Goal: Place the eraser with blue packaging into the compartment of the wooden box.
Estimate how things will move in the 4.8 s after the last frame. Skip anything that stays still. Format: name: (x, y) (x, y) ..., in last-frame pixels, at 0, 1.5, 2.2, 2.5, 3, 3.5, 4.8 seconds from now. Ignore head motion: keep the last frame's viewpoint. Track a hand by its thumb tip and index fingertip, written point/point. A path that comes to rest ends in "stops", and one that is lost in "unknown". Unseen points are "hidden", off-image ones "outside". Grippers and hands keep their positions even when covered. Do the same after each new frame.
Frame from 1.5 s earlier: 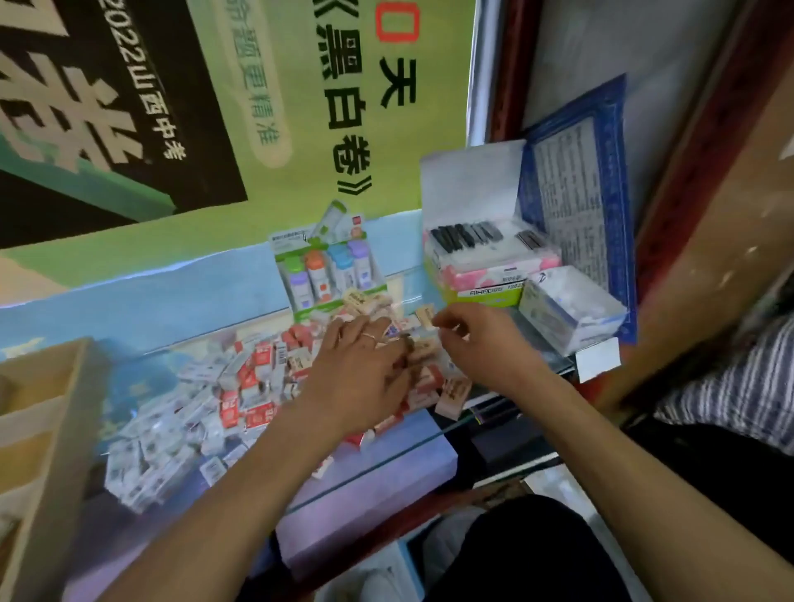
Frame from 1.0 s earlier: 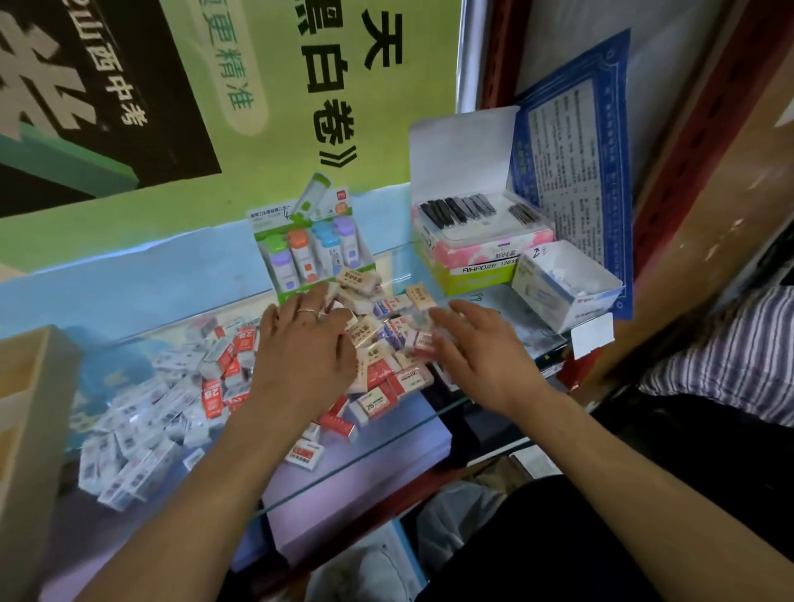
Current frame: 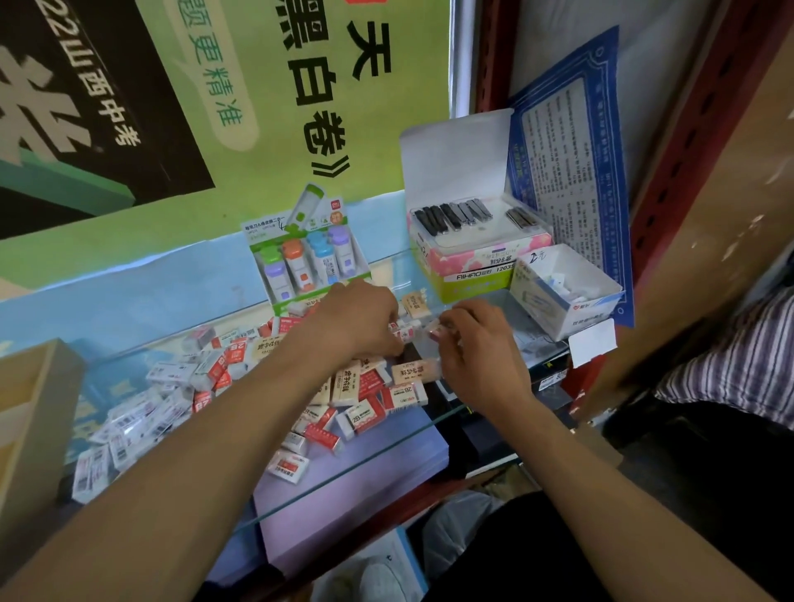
blue-wrapped eraser: (402, 329) (240, 307) (29, 480) outside outside outside outside
bunch of blue-wrapped erasers: (435, 329) (368, 269) (81, 407) outside outside outside outside
left hand: (403, 342)/(386, 327) (256, 315)/(239, 301) (93, 454)/(29, 445) (10, 510)/outside outside outside outside
right hand: (446, 332)/(445, 328) (370, 280)/(378, 279) (41, 454)/(70, 421) outside outside outside outside

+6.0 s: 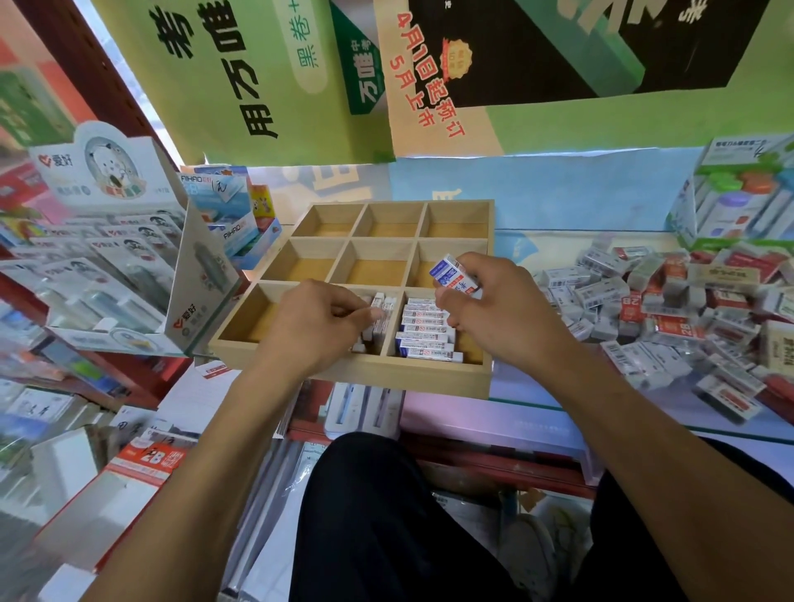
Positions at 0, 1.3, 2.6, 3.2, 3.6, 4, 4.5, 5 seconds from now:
bunch of blue-wrapped erasers: (454, 278) (476, 292) hidden hidden hidden hidden hidden hidden
left hand: (379, 308)/(376, 312) (465, 300)/(468, 287) (758, 312)/(773, 297) outside outside outside outside outside
right hand: (440, 284)/(443, 292) (476, 300)/(463, 269) outside outside outside outside outside outside

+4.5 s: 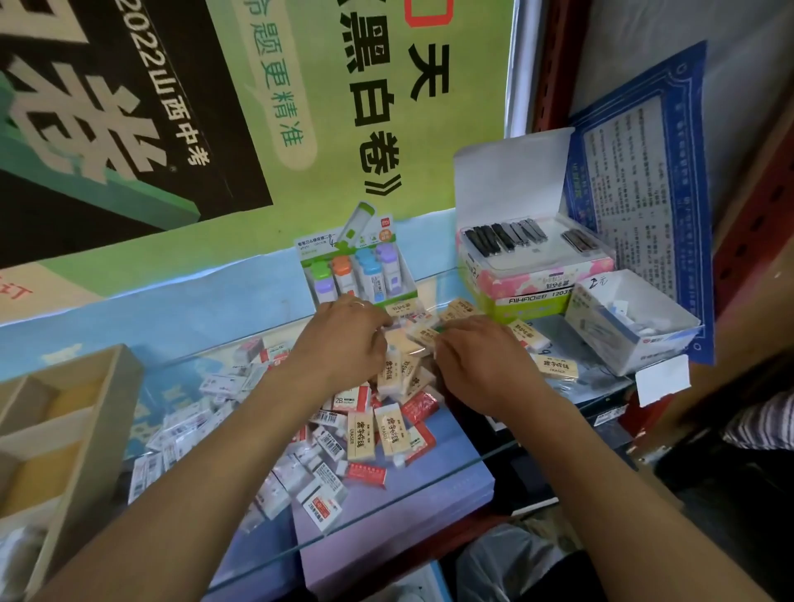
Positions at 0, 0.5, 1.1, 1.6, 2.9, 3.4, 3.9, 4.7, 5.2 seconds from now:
blue-wrapped eraser: hidden hidden (439, 313) (449, 305) (16, 499) outside stops
blue-wrapped eraser: hidden hidden hidden (400, 307) outside outside outside outside (12, 579)
left hand: (378, 333)/(391, 317) (380, 340)/(393, 327) (383, 326)/(388, 312) (402, 315)/(394, 299) (47, 513)/(6, 513) outside (8, 547)/outside (5, 589)/outside (12, 598)/(26, 564)
right hand: (443, 341)/(445, 356) (413, 313)/(432, 295) (446, 316)/(451, 296) (455, 303)/(459, 276) (54, 497)/(19, 467) (21, 512)/outside (71, 490)/(52, 484) (71, 519)/(63, 510) (38, 547)/(14, 546)

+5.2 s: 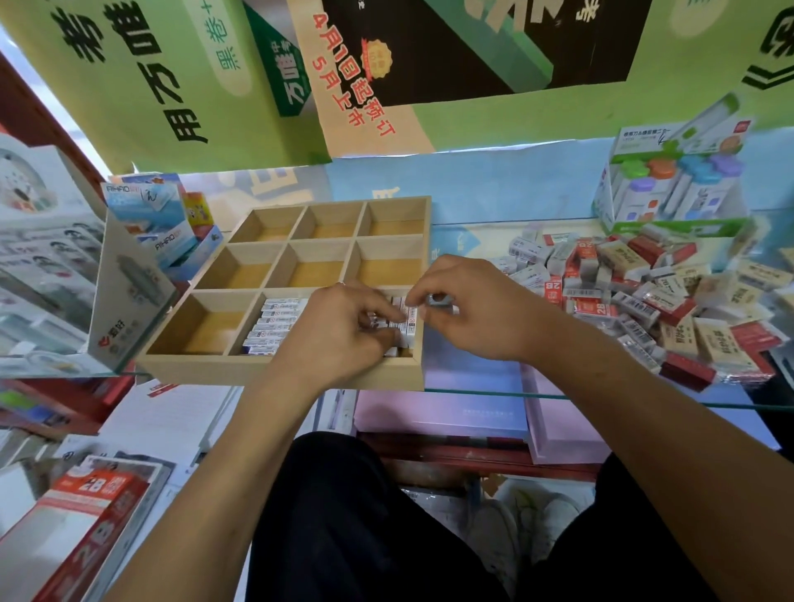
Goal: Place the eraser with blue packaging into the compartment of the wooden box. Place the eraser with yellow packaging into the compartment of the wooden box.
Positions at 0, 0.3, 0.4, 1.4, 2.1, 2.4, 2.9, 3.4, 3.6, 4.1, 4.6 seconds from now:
wooden compartment box: (310, 283) (310, 283) (310, 283) (339, 282) (333, 277) (332, 278) (332, 281) (349, 285) (348, 285) (343, 301) (329, 327)
left hand: (396, 335)/(407, 317) (400, 328)/(405, 314) (384, 318)/(395, 309) (289, 352)/(297, 360) (253, 421)/(266, 397) (237, 432)/(244, 404) (253, 445)/(272, 413) (302, 444)/(304, 422) (234, 450)/(269, 419) (274, 468)/(302, 453) (278, 507)/(264, 463)
right hand: (422, 308)/(404, 303) (440, 303)/(422, 302) (441, 304)/(426, 303) (403, 377)/(405, 370) (449, 343)/(432, 334) (412, 357)/(405, 330) (426, 324)/(431, 328) (462, 317)/(466, 316) (453, 320)/(467, 331) (382, 395)/(406, 395) (408, 400)/(421, 403)

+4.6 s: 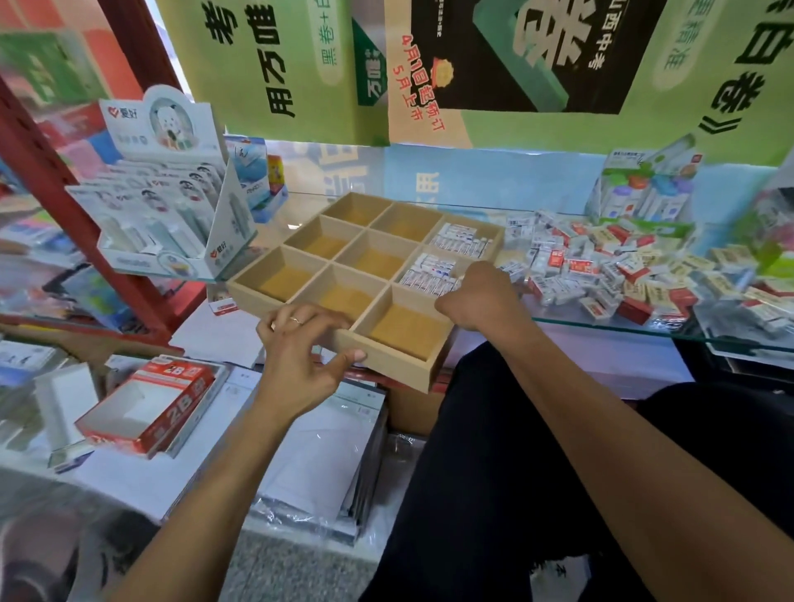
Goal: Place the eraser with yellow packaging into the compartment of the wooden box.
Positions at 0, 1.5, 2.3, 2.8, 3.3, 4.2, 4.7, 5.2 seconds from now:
wooden compartment box: (372, 273) (369, 239) stops
yellow-wrapped eraser: hidden hidden hidden hidden hidden hidden (742, 259) (626, 207)
yellow-wrapped eraser: hidden hidden hidden hidden hidden (772, 302) (779, 296) (672, 231)
yellow-wrapped eraser: hidden hidden hidden hidden hidden outside outside (690, 231)
left hand: (366, 347)/(353, 326) (437, 265)/(453, 257) (471, 279)/(486, 274) (503, 263)/(505, 261) (611, 291)/(623, 284) (738, 299)/(744, 279) (742, 269)/(760, 247) (641, 218)/(644, 197)
right hand: (449, 301)/(461, 298) (578, 293)/(570, 287) (544, 258)/(532, 251) (592, 267)/(585, 261) (682, 303)/(682, 291) outside outside (669, 246)/(682, 225)

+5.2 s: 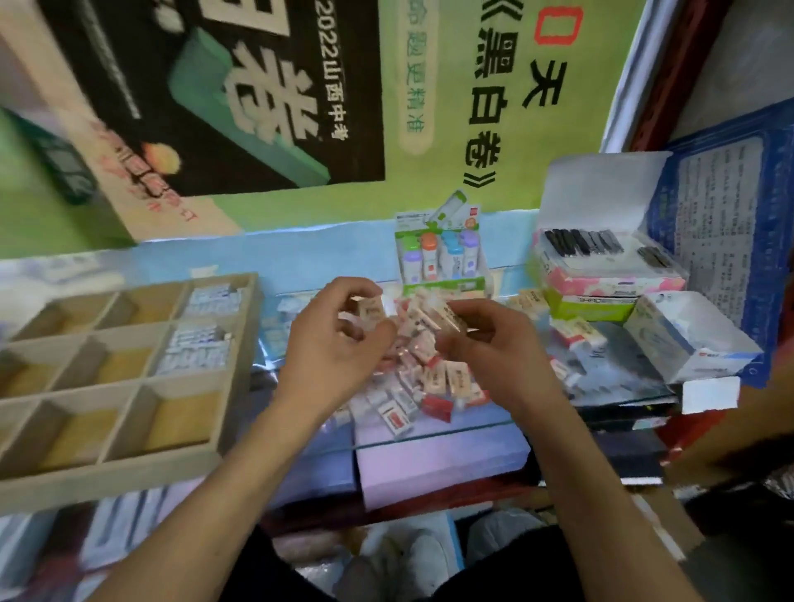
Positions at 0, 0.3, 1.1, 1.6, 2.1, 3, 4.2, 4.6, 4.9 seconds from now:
yellow-wrapped eraser: (371, 310) (207, 353) (155, 393) (177, 404) (162, 398) hidden (175, 399) stops
yellow-wrapped eraser: (434, 320) (284, 344) (193, 362) (205, 358) (204, 376) (160, 409) (144, 415) hidden hidden
yellow-wrapped eraser: (450, 318) (310, 335) (215, 349) (226, 346) (225, 362) (209, 364) (119, 404) (170, 428) (174, 426)
left hand: (393, 318)/(384, 297) (237, 345)/(213, 340) (162, 402)/(179, 366) (163, 413)/(194, 390) (163, 400)/(157, 389) (149, 422)/(173, 394) (132, 411)/(143, 374) (157, 429)/(176, 417) (176, 439)/(187, 412)
right hand: (436, 337)/(440, 313) (305, 358)/(300, 340) (215, 367)/(210, 350) (228, 364)/(220, 345) (224, 380)/(217, 361) (205, 385)/(202, 359) (205, 384)/(203, 358) (212, 383)/(213, 366) (215, 384)/(211, 373)

